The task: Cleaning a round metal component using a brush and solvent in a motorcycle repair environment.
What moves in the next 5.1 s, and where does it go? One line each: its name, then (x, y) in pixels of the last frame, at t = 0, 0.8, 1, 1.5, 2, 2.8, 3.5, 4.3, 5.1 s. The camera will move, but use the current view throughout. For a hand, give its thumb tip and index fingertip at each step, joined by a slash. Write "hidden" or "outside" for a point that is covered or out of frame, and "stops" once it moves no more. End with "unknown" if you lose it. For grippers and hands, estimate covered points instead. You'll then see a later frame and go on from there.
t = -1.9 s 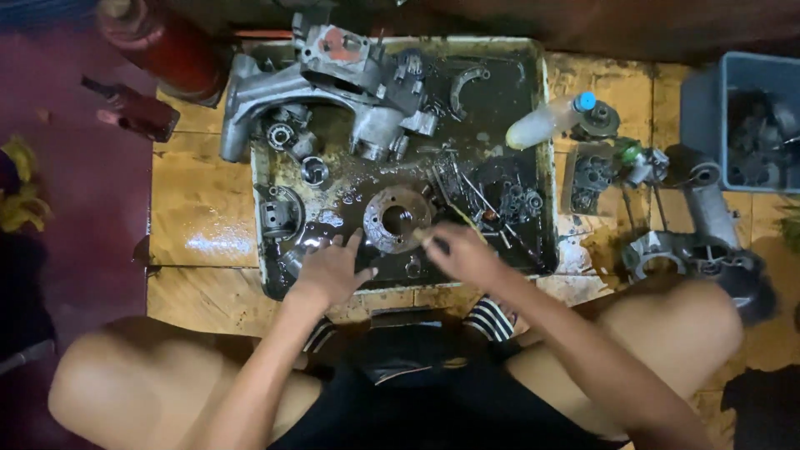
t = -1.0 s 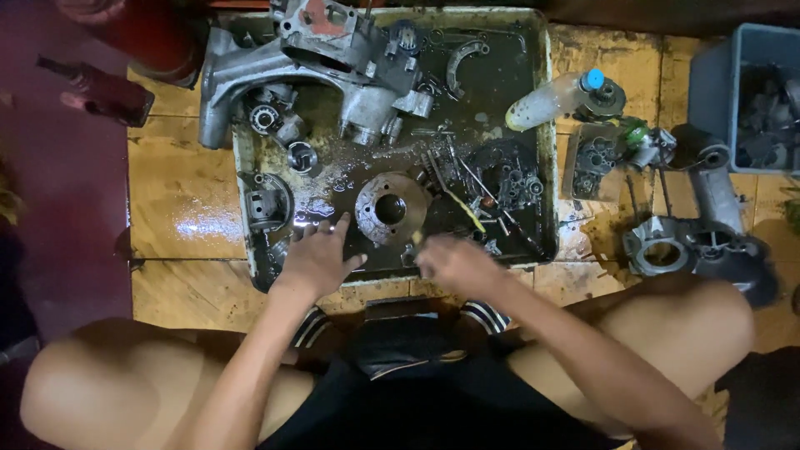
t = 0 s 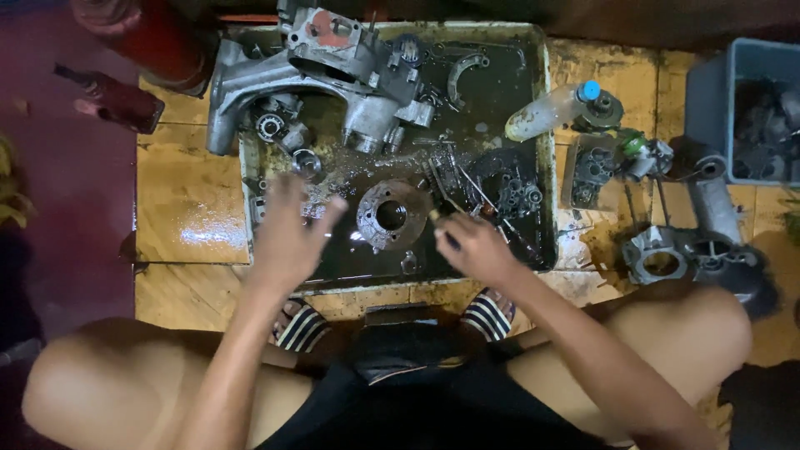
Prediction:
small brush with black handle and brass ferrule: (436, 219) (431, 220) (413, 262) (427, 241) (439, 223) (399, 272) (433, 200) (379, 239) (423, 189)
left hand: (343, 193)/(305, 176) (277, 189)/(269, 175) (262, 193)/(256, 176) (185, 219)/(184, 180) (357, 204)/(355, 202) (358, 249)/(350, 231) (353, 249)/(347, 224) (348, 245)/(341, 221) (347, 242)/(339, 219)
right hand: (441, 232)/(441, 232) (432, 235)/(434, 230) (416, 273)/(418, 271) (432, 254)/(438, 253) (442, 236)/(447, 237) (409, 286)/(410, 287) (432, 210)/(431, 208) (388, 247)/(387, 245) (423, 201)/(423, 195)

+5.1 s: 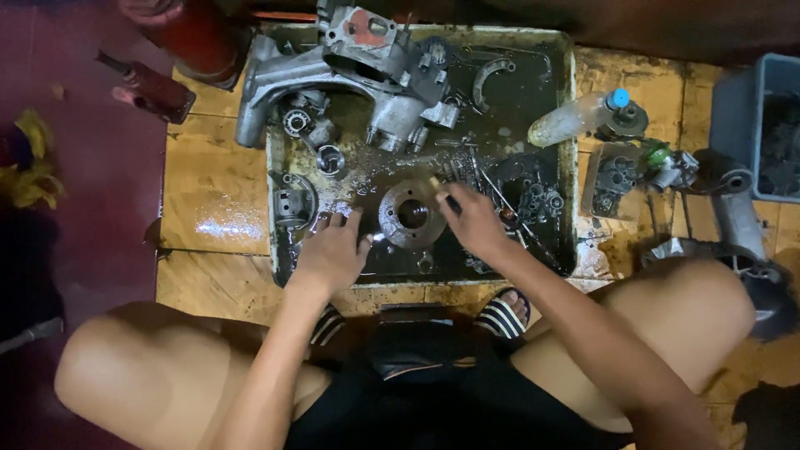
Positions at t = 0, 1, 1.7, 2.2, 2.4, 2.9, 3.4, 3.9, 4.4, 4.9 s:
small brush with black handle and brass ferrule: (440, 189) (412, 238) (419, 242) (417, 250) (422, 230) (419, 230) (413, 208) (412, 213) (410, 217) (416, 227)
right hand: (440, 201)/(439, 195) (414, 243)/(404, 235) (417, 249)/(413, 247) (419, 259)/(421, 258) (425, 239)/(421, 236) (427, 256)/(419, 241) (413, 217)/(415, 215) (418, 219)/(416, 219) (409, 225)/(406, 226) (414, 234)/(413, 236)

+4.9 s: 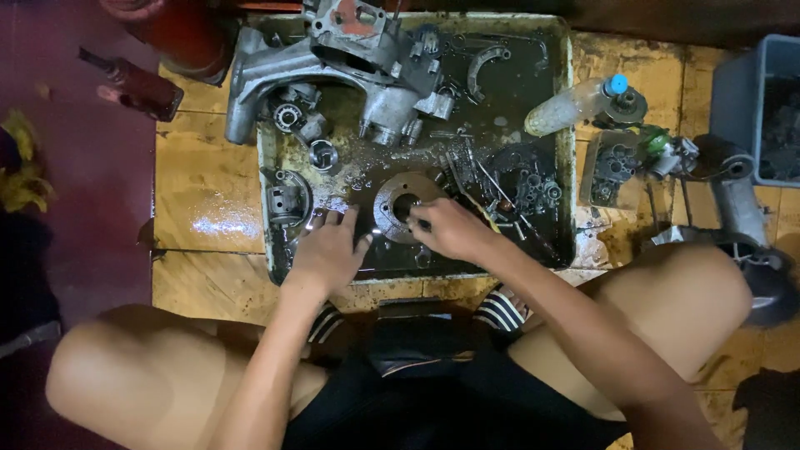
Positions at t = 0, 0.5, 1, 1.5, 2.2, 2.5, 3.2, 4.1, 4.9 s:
small brush with black handle and brass ferrule: (416, 220) (426, 213) (423, 203) (407, 214) (436, 185) (434, 193) (454, 197) (467, 195) (474, 201)
right hand: (414, 227)/(413, 229) (428, 225)/(427, 224) (420, 203)/(426, 207) (410, 224)/(404, 224) (434, 195)/(435, 199) (433, 203)/(429, 202) (458, 203)/(453, 198) (467, 202)/(463, 201) (476, 207)/(468, 209)

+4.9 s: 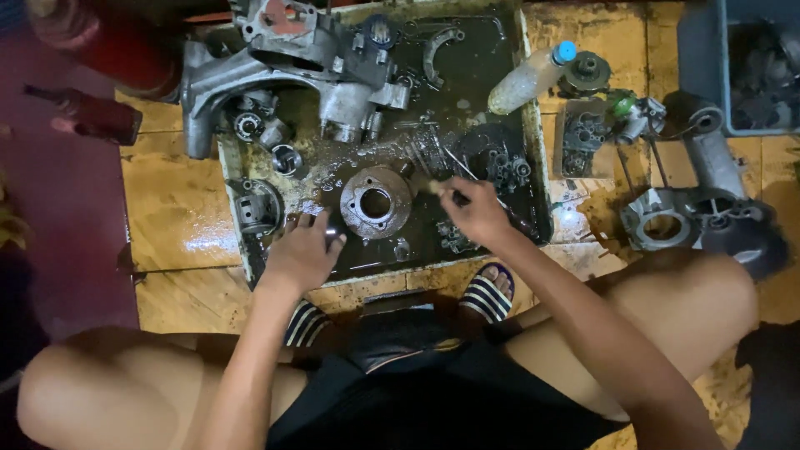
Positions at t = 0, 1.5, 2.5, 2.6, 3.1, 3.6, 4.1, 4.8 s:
small brush with black handle and brass ferrule: (442, 190) (417, 247) (423, 176) (434, 173) (427, 174) (417, 171) (438, 181) (417, 169)
right hand: (445, 196)/(438, 198) (419, 254)/(416, 253) (427, 184)/(424, 180) (434, 183)/(434, 181) (425, 180)/(424, 184) (425, 185)/(416, 178) (437, 197)/(434, 189) (424, 180)/(419, 179)

